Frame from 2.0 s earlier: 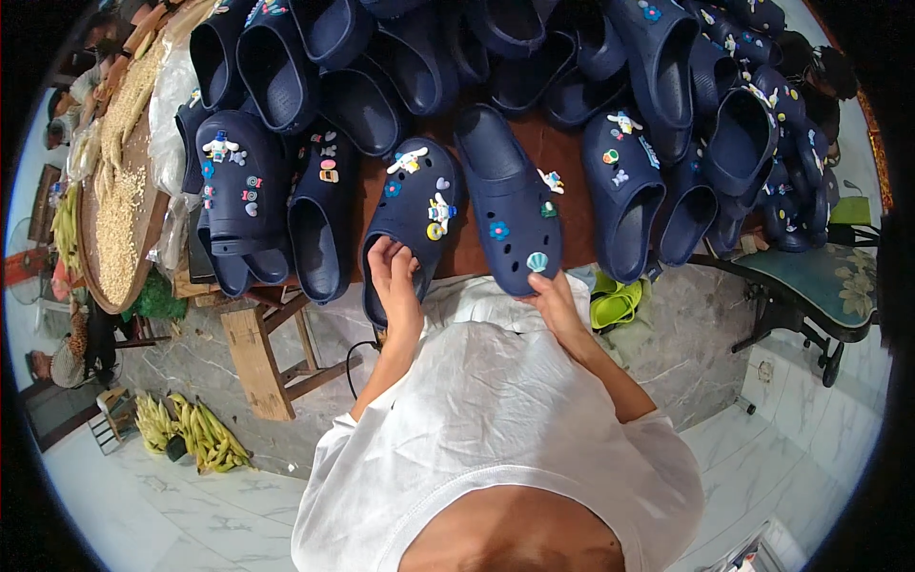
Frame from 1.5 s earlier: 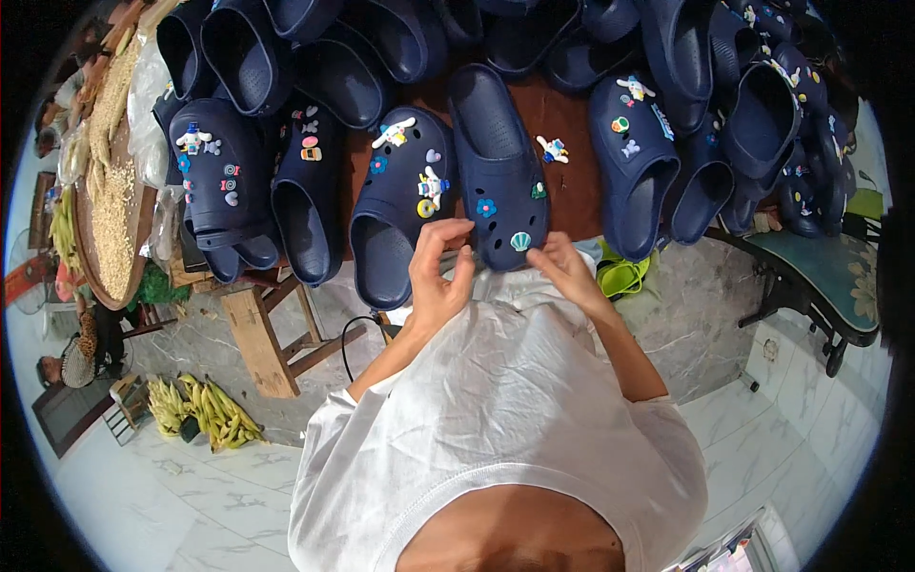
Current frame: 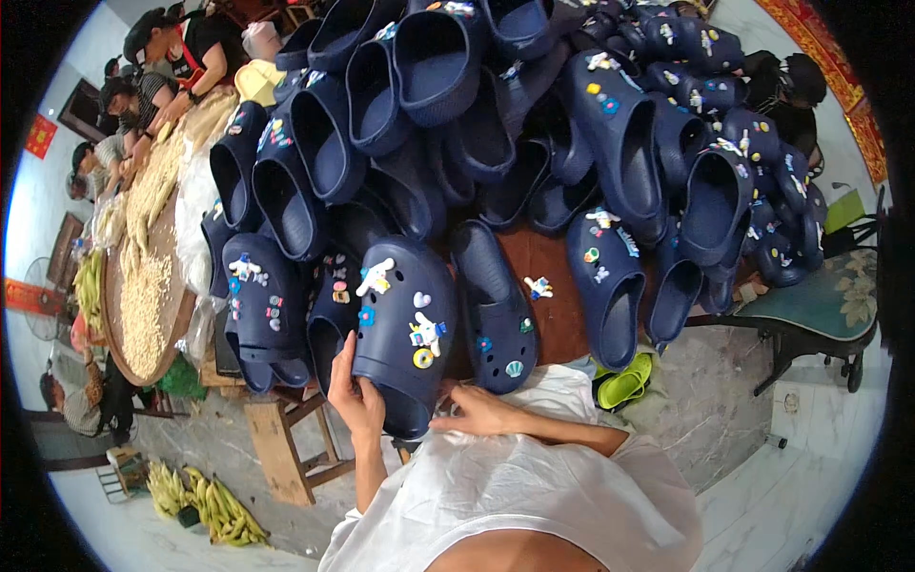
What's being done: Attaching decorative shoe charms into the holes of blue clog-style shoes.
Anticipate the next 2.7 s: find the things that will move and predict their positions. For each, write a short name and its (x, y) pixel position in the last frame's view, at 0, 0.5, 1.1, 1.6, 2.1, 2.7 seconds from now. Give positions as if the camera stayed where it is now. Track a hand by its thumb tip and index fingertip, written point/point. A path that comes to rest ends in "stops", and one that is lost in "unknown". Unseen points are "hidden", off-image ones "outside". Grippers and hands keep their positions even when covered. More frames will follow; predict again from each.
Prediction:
navy clog with two white characters and a yellow charm: (405, 332) (561, 214) (680, 97) (667, 89) (655, 108) hidden
navy clog with green, shell and flower charms: (495, 306) (495, 306) (494, 308) (495, 307) (480, 343) (455, 339)
left hand: (359, 375)/(355, 332) (454, 305)/(444, 264) (477, 321)/(475, 291) (497, 322)/(490, 302) (499, 350)/(483, 341) (457, 352)/(444, 347)
right hand: (433, 427)/(438, 388) (568, 311)/(575, 265) (705, 109)/(699, 115) (689, 106)/(693, 104) (565, 322)/(561, 313) (503, 307)/(502, 283)

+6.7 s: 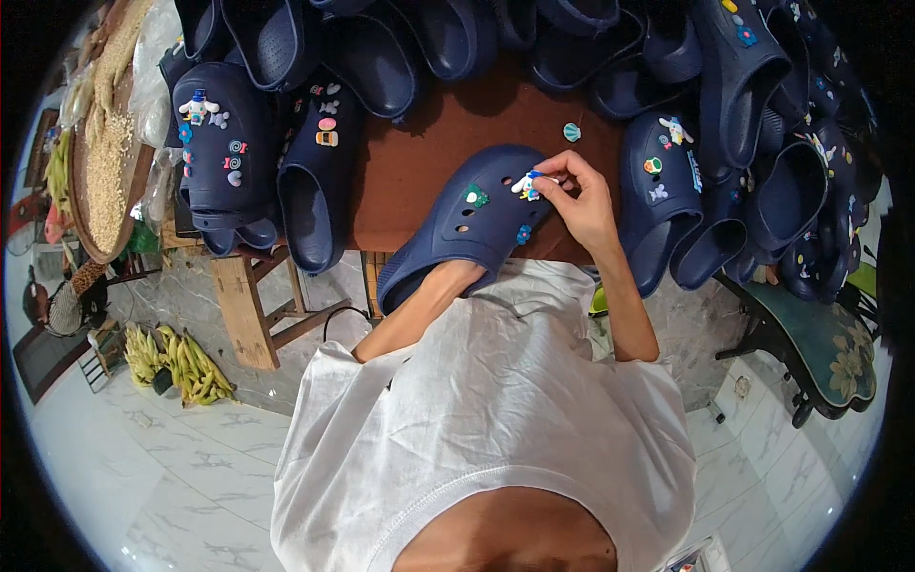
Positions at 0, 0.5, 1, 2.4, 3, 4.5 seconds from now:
white cartoon dog charm with blue hat: (528, 186) (542, 190) (518, 170) (567, 112) stops
teal striped shell charm: (572, 132) (572, 132) (572, 132) (570, 135) (518, 182) (478, 214)
right hand: (534, 185)/(539, 175) (545, 190)/(553, 179) (522, 188)/(522, 154) (575, 144)/(573, 128) (536, 194)/(532, 184) (502, 245)/(489, 223)

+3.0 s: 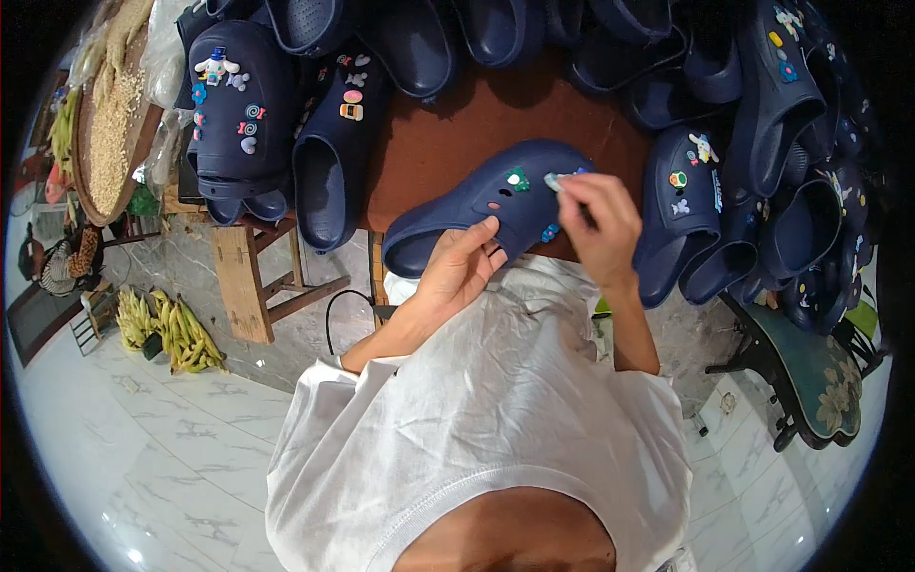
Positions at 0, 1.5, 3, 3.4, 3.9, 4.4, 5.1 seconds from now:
navy clog with green, shell and flower charms: (489, 209) (505, 206) (484, 186) (503, 176) (532, 165) (554, 168) (551, 165)
navy clog with blue lettering charm: (678, 210) (678, 210) (678, 210) (678, 210) (656, 205) (640, 198) (633, 203)
teal striped shell charm: (553, 182) (506, 209) (541, 138) stops
left hand: (493, 216)/(505, 209) (500, 208)/(510, 213) (507, 211)/(492, 193) (519, 191)/(518, 167) (552, 185)/(550, 170) (569, 199)/(578, 179) (551, 201)/(552, 187)
right hand: (565, 194)/(563, 184) (524, 242)/(514, 219) (574, 166)/(581, 143) (636, 223)/(668, 209) (617, 221)/(644, 208) (566, 213)/(608, 191) (599, 242)/(658, 251)

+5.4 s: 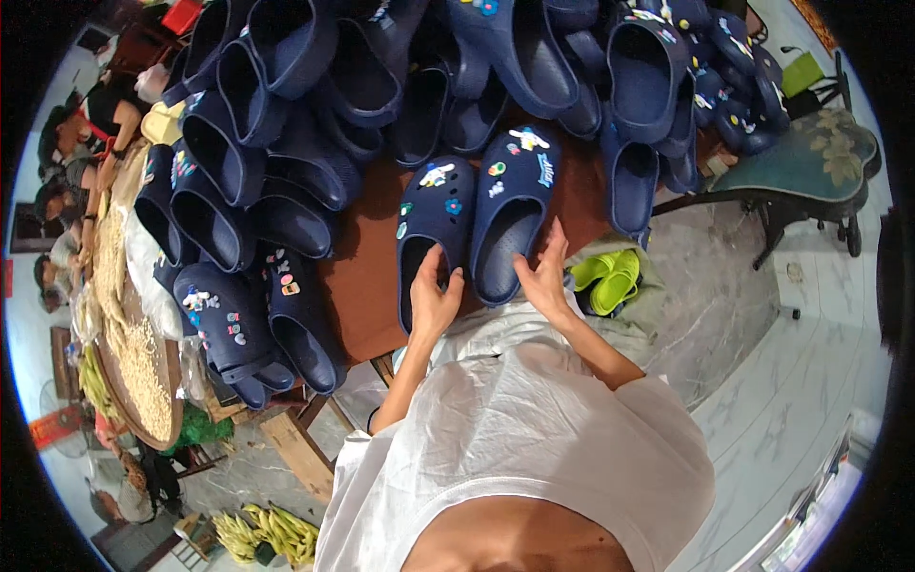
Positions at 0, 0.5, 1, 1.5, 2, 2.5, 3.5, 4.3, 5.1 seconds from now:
navy clog with green, shell and flower charms: (433, 236) (428, 247) (423, 221) (437, 188) (474, 184) (482, 184) stops
navy clog with blue lettering charm: (512, 212) (517, 220) (525, 211) (543, 194) (542, 192) (544, 193) (558, 191) stops
navy clog with white toe charm: (645, 74) (645, 74) (645, 74) (645, 74) (645, 74) (645, 74) (637, 74) (635, 95) (645, 89)
left hand: (456, 270)/(439, 247) (442, 273)/(429, 252) (434, 254)/(418, 233) (464, 213)/(444, 195) (511, 206)/(489, 186) (517, 234)/(499, 193) (494, 247)/(463, 224) stops
right hand: (515, 256)/(555, 220) (524, 278)/(538, 247) (536, 271)/(541, 252) (576, 241)/(579, 227) (583, 235)/(588, 226) (588, 245)/(588, 241) (632, 116)/(661, 117) (625, 162)/(650, 155) (650, 138)/(667, 136)

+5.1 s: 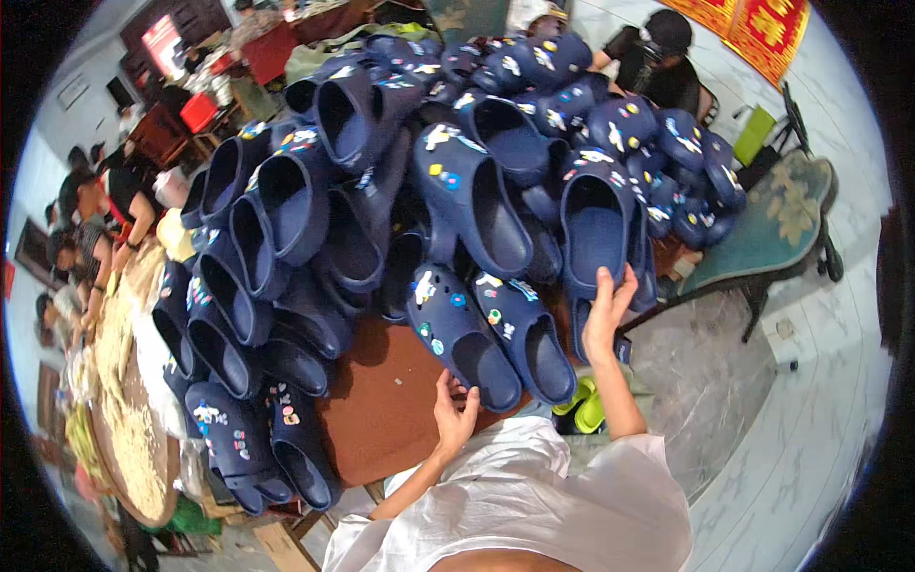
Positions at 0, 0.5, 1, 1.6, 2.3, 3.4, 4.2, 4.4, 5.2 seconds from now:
navy clog with yellow, flower and white charms: (357, 117) (357, 117) (357, 117) (357, 117) (379, 139) (399, 411) (396, 424) stops
left hand: (474, 388)/(449, 368) (482, 388)/(454, 365) (447, 392)/(443, 373) (444, 391)/(445, 376) (442, 390)/(443, 375) (384, 401)/(367, 386) (385, 383)/(377, 371) (385, 377)/(375, 366) (379, 377)/(375, 372)
right hand: (604, 273)/(622, 264) (606, 264)/(625, 258) (488, 267)/(482, 254) (377, 143)/(397, 146) (436, 201)/(441, 181) (463, 447)/(461, 429) (390, 379)/(382, 365) (391, 376)/(380, 356) (385, 376)/(385, 365)

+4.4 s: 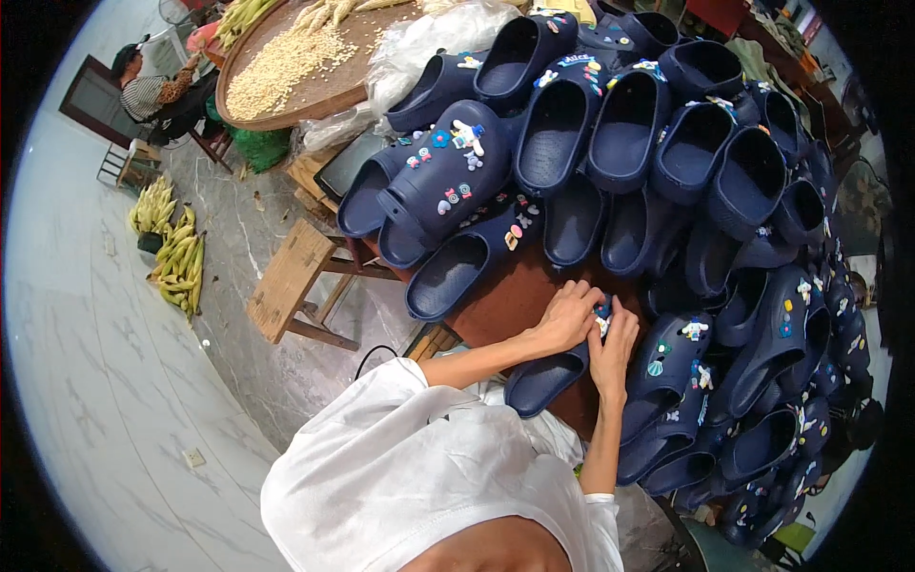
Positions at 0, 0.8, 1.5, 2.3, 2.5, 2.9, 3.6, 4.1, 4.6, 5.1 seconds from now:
navy clog with yellow, flower and white charms: (559, 360) (559, 362) (559, 358) (557, 358) (558, 357) (559, 354) (566, 352) (525, 333) (515, 328) (516, 326)
blue flower charm: hidden hidden hidden hidden hidden hidden (616, 360) (603, 352) (574, 296) hidden
left hand: (589, 315)/(598, 301) (587, 309)/(591, 304) (582, 311)/(591, 300) (575, 306)/(588, 299) (578, 305)/(586, 300) (581, 310)/(583, 303) (554, 351)/(577, 303) (498, 323)/(536, 288) stops
right hand: (596, 323)/(610, 303) (592, 317)/(605, 313) (593, 315)/(600, 307) (592, 311)/(599, 305) (596, 310)/(600, 304) (596, 310)/(600, 307) (602, 349)/(606, 337) (591, 350)/(593, 339) (569, 295)/(571, 285) (557, 287)/(563, 278)

